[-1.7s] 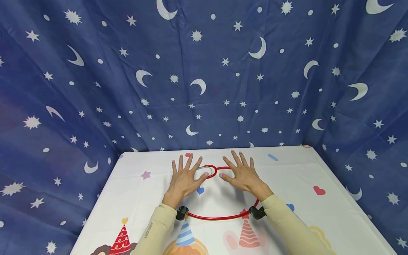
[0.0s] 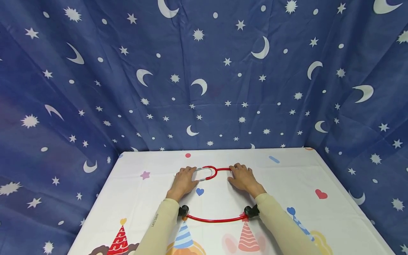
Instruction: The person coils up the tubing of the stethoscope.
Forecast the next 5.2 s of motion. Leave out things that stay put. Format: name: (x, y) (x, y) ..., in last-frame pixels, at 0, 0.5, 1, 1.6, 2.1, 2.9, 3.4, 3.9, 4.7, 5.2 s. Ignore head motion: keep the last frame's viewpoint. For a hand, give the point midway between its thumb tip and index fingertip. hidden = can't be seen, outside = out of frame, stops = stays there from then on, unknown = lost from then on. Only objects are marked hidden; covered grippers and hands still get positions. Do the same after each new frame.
red stethoscope: (217, 171) (216, 171) (217, 170) (219, 168) (220, 167) (218, 168) (221, 171) (228, 177) (236, 178) (236, 178)
left hand: (197, 175) (196, 176) (197, 179) (197, 178) (200, 175) (197, 178) (199, 180) (203, 183) (213, 187) (215, 183)
right hand: (228, 172) (230, 171) (230, 167) (232, 165) (234, 166) (242, 167) (244, 161) (240, 155) (224, 161) (218, 168)

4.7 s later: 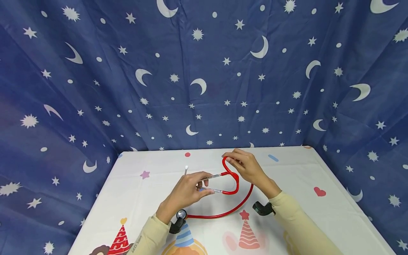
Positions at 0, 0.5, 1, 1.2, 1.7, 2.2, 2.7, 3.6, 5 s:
red stethoscope: (236, 177) (235, 176) (229, 167) (225, 163) (215, 153) (209, 152) (204, 150) (211, 155) (221, 172)
left hand: (213, 186) (215, 182) (210, 175) (208, 173) (201, 166) (195, 165) (190, 163) (196, 167) (208, 178)
right hand: (223, 160) (218, 167) (217, 170) (216, 172) (215, 176) (216, 181) (221, 183) (225, 173) (222, 162)

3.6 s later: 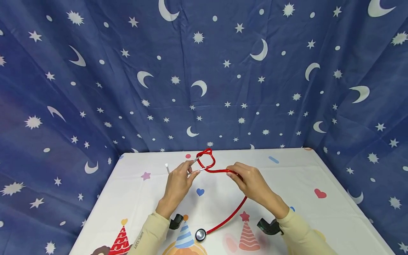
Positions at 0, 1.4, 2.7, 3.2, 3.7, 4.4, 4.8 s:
red stethoscope: (211, 156) (221, 173) (228, 178) (223, 167) (211, 158) (201, 154) (201, 155)
left hand: (197, 168) (209, 179) (215, 186) (211, 179) (201, 170) (192, 164) (192, 163)
right hand: (226, 174) (222, 162) (220, 168) (223, 170) (219, 177) (218, 184) (217, 188)

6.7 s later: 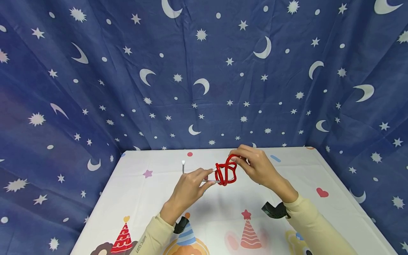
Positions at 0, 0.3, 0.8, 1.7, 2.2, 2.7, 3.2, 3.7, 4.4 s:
red stethoscope: (225, 173) (228, 177) (231, 181) (227, 174) (222, 169) (213, 160) (209, 158) (206, 158) (209, 160)
left hand: (214, 177) (217, 181) (220, 184) (216, 181) (213, 177) (205, 170) (201, 167) (199, 166) (201, 169)
right hand: (230, 159) (229, 158) (229, 159) (227, 165) (229, 170) (223, 174) (219, 180) (218, 186) (219, 193)

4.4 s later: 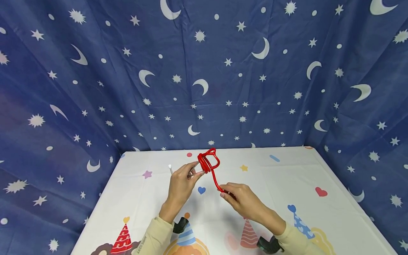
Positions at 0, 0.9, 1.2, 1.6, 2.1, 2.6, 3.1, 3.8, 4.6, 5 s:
red stethoscope: (208, 160) (215, 168) (219, 172) (222, 181) (225, 188) (223, 185) (219, 177) (216, 171) stops
left hand: (201, 169) (208, 173) (211, 177) (214, 183) (215, 191) (214, 189) (211, 183) (209, 178) stops
right hand: (218, 193) (226, 179) (228, 173) (226, 175) (228, 178) (227, 172) stops

